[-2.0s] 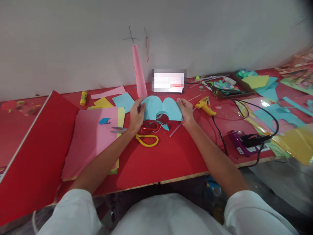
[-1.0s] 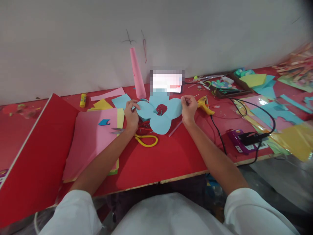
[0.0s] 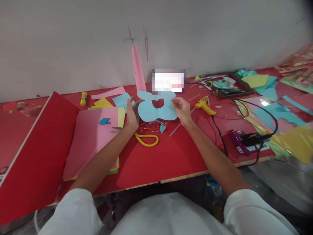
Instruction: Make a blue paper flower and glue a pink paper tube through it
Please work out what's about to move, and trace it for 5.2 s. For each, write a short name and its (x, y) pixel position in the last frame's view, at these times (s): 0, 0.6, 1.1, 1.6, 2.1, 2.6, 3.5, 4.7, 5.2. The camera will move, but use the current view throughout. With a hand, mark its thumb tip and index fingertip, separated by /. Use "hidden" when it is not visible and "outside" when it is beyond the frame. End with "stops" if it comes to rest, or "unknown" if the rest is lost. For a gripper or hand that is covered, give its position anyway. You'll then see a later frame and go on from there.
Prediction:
blue paper flower: (157, 106) (160, 109) (155, 105) (156, 105) (162, 105) (160, 105) (161, 119) (159, 119) (141, 106)
left hand: (129, 97)/(137, 98) (145, 102)/(144, 105) (146, 103)/(144, 105) (145, 103)/(143, 106) (153, 108)/(160, 111) (157, 109)/(153, 107) (145, 110)/(156, 100) (156, 103)/(155, 105) (132, 97)/(126, 96)
right hand: (171, 103)/(172, 101) (168, 106)/(168, 100) (167, 107)/(167, 99) (169, 105)/(169, 96) (170, 104)/(163, 100) (162, 108)/(170, 92) (160, 112)/(162, 114) (154, 115)/(163, 122) (164, 106)/(164, 111)

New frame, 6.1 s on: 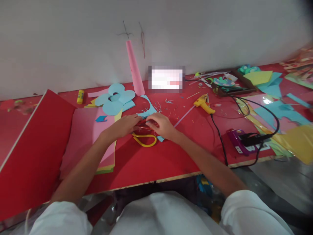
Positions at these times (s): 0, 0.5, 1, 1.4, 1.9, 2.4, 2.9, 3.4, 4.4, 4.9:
pink paper tube: (134, 69) (134, 69) (121, 52) (54, 45) (88, 55) (137, 71) (134, 59) (81, 28) (76, 25) (77, 26)
scissors with yellow and red handles: (135, 133) (135, 133) (135, 130) (132, 121) (150, 117) (160, 110) (164, 104) (151, 118) (145, 120) (145, 119)
left hand: (140, 126)/(140, 125) (136, 93)/(136, 87) (131, 69)/(127, 63) (40, 34)/(60, 29) (98, 50)/(103, 54) (152, 90)/(149, 86) (159, 89)/(147, 83) (122, 57)/(114, 53) (119, 57)/(116, 58) (118, 57)/(115, 57)
right hand: (146, 124)/(146, 123) (142, 138)/(145, 128) (144, 133)/(146, 129) (142, 128)/(143, 122) (147, 127)/(157, 130) (157, 118)/(156, 125) (153, 112)/(161, 120) (157, 125)/(149, 129) (150, 130)/(152, 135) (146, 130)/(153, 134)

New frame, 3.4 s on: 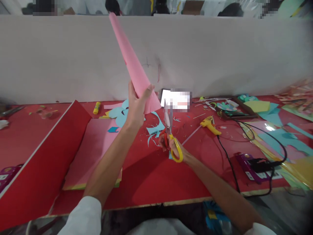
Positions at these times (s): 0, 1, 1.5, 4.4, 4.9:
pink paper tube: (134, 67) (133, 66) (132, 66) hidden (127, 66)
scissors with yellow and red handles: (170, 133) (164, 134) stops
right hand: (171, 140)/(161, 144) (164, 144)/(163, 150) (160, 144)/(164, 149) stops

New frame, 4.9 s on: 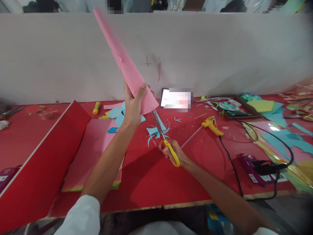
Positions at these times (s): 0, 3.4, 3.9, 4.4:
pink paper tube: (126, 65) (131, 64) (135, 60) (131, 61)
left hand: (146, 82)/(140, 80) (150, 87)/(138, 72) (147, 84)/(143, 76) (150, 86)/(140, 76)

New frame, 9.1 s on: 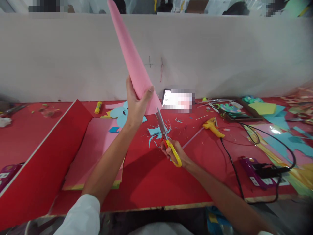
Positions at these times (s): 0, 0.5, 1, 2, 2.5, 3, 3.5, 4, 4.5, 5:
pink paper tube: hidden hidden hidden (134, 59) (136, 59) (136, 60) (131, 61) (132, 61) (127, 61) (124, 67)
right hand: (166, 148)/(162, 150) (166, 148)/(163, 150) (166, 146)/(164, 150) (166, 149)/(162, 150) (167, 149)/(162, 150) (165, 148)/(164, 150) (167, 150)/(161, 150) (163, 146)/(165, 150) (162, 148)/(162, 151) (164, 141)/(165, 145)

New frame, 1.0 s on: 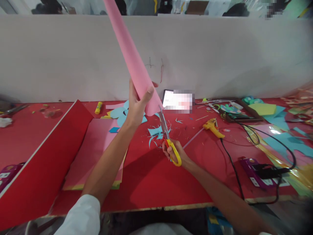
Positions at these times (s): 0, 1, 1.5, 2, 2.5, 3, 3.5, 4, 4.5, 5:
pink paper tube: hidden (134, 60) (137, 60) (136, 61) (131, 61) (133, 62) (128, 61) (125, 68) (129, 67) (146, 98)
right hand: (166, 146)/(164, 150) (166, 149)/(162, 150) (167, 150)/(162, 151) (165, 148)/(164, 151) (167, 150)/(161, 151) (163, 146)/(165, 150) (163, 148)/(162, 151) (164, 141)/(165, 145) (163, 137)/(169, 138) (168, 133)/(169, 131)

